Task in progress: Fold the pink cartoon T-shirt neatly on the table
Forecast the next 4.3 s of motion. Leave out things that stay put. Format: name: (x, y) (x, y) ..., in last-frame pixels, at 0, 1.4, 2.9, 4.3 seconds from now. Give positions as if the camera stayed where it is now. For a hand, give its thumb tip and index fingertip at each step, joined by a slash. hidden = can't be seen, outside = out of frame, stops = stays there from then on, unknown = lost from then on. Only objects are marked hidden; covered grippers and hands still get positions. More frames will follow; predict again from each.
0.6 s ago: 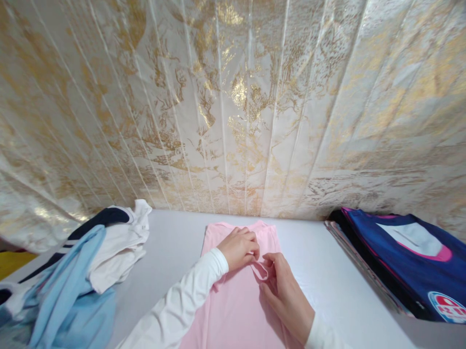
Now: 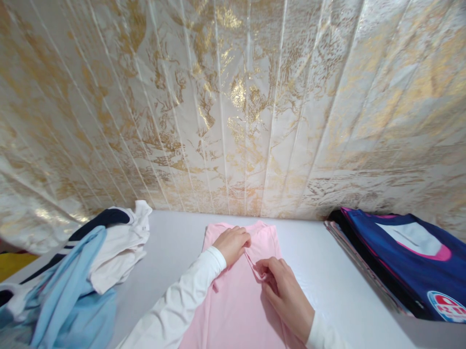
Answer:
left hand: (244, 247)/(248, 249) (273, 270)/(260, 245) (258, 273)/(270, 277) (263, 280)/(266, 287)
right hand: (271, 285)/(259, 276) (271, 245)/(261, 233) (265, 252)/(261, 232) (263, 252)/(262, 232)

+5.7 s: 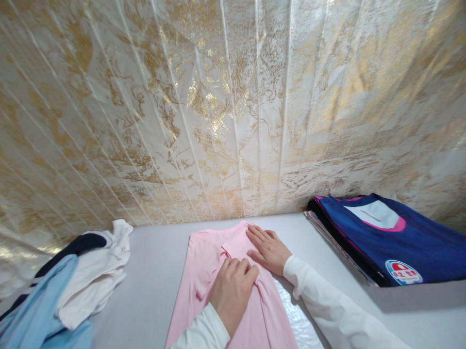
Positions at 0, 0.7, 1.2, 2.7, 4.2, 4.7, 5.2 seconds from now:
left hand: (250, 276)/(255, 279) (252, 281)/(254, 287) (251, 283)/(257, 285) (273, 293)/(266, 295) unknown

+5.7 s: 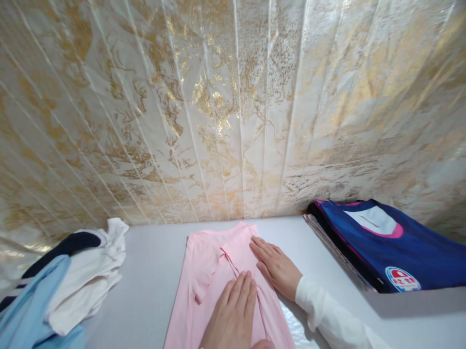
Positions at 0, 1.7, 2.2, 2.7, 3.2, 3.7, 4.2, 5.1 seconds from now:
pink T-shirt: (226, 292) (226, 292) (226, 292) (226, 292) (226, 292) (228, 280) (231, 282) (233, 282)
right hand: (260, 263)/(250, 246) (259, 260)/(250, 243) (259, 281)/(252, 254) (267, 287)/(260, 257) (271, 231)/(260, 224) (258, 228)/(252, 231) (257, 229)/(254, 233) (263, 234)/(256, 235)

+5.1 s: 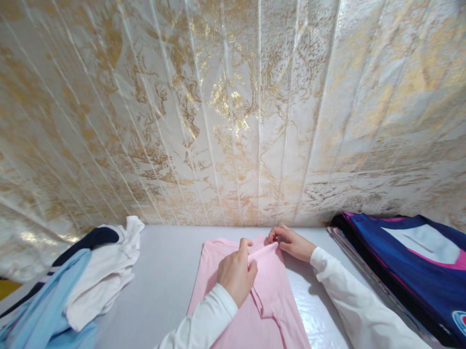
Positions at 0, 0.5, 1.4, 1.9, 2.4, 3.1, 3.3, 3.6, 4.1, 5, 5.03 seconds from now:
left hand: (250, 261)/(252, 247) (245, 267)/(249, 251) (274, 294)/(276, 268) (216, 282)/(230, 259) (233, 296)/(232, 266) (233, 278)/(240, 274) (235, 273)/(239, 256) (238, 262)/(241, 263) (240, 260)/(241, 253) (282, 311)/(279, 278) (282, 312)/(280, 278)
right hand: (279, 244)/(271, 245) (270, 238)/(266, 240) (281, 247)/(269, 238) (260, 282)/(252, 256) (247, 302)/(246, 265) (253, 266)/(246, 258) (253, 265)/(245, 261) (258, 264)/(250, 262) (258, 275)/(245, 260) (267, 256)/(256, 243) (268, 256)/(257, 243)

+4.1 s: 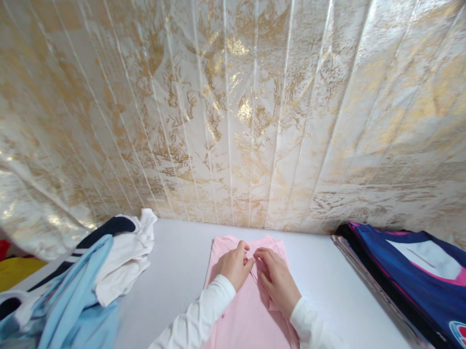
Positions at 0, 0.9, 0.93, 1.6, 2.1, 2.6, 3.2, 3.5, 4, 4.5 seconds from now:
pink T-shirt: (248, 296) (250, 295) (250, 295) (246, 288) (247, 292) (249, 305) (251, 318) (251, 315) (251, 319) (250, 310)
left hand: (248, 258)/(249, 252) (288, 308)/(285, 278) (288, 308)/(285, 278) (219, 238)/(221, 237) (226, 234)/(222, 232) (223, 280)/(229, 261) (210, 337)/(215, 299) (217, 348)/(217, 302) (215, 343)/(223, 304) (224, 339)/(221, 294)
right hand: (265, 273)/(254, 258) (274, 256)/(263, 244) (274, 256)/(264, 244) (258, 271)/(255, 250) (254, 274)/(253, 251) (258, 274)/(253, 250) (225, 311)/(221, 308) (233, 295)/(226, 298) (234, 294)/(230, 300) (240, 280)/(229, 282)

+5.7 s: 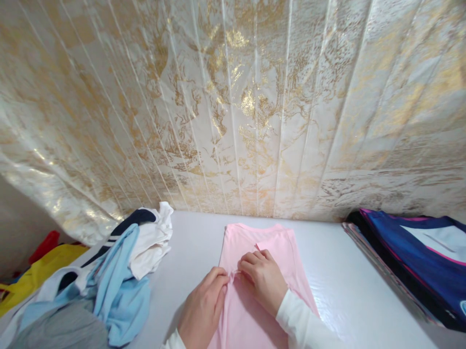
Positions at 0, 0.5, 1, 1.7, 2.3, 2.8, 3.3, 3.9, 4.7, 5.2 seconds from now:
left hand: (223, 285)/(236, 283) (220, 301)/(234, 293) (216, 305)/(234, 286) (218, 301)/(233, 281) (216, 307)/(235, 281) (238, 303)/(257, 286) (271, 264)/(284, 266) (270, 277)/(284, 275) (287, 282)/(290, 280) (291, 283)/(293, 282)
right hand: (239, 271)/(239, 275) (242, 271)/(241, 275) (242, 273)/(242, 276) (245, 295)/(232, 279) (255, 286)/(239, 284) (300, 260)/(280, 259) (294, 288)/(286, 290) (292, 285)/(288, 287) (297, 286)/(292, 281) (301, 291)/(297, 283)

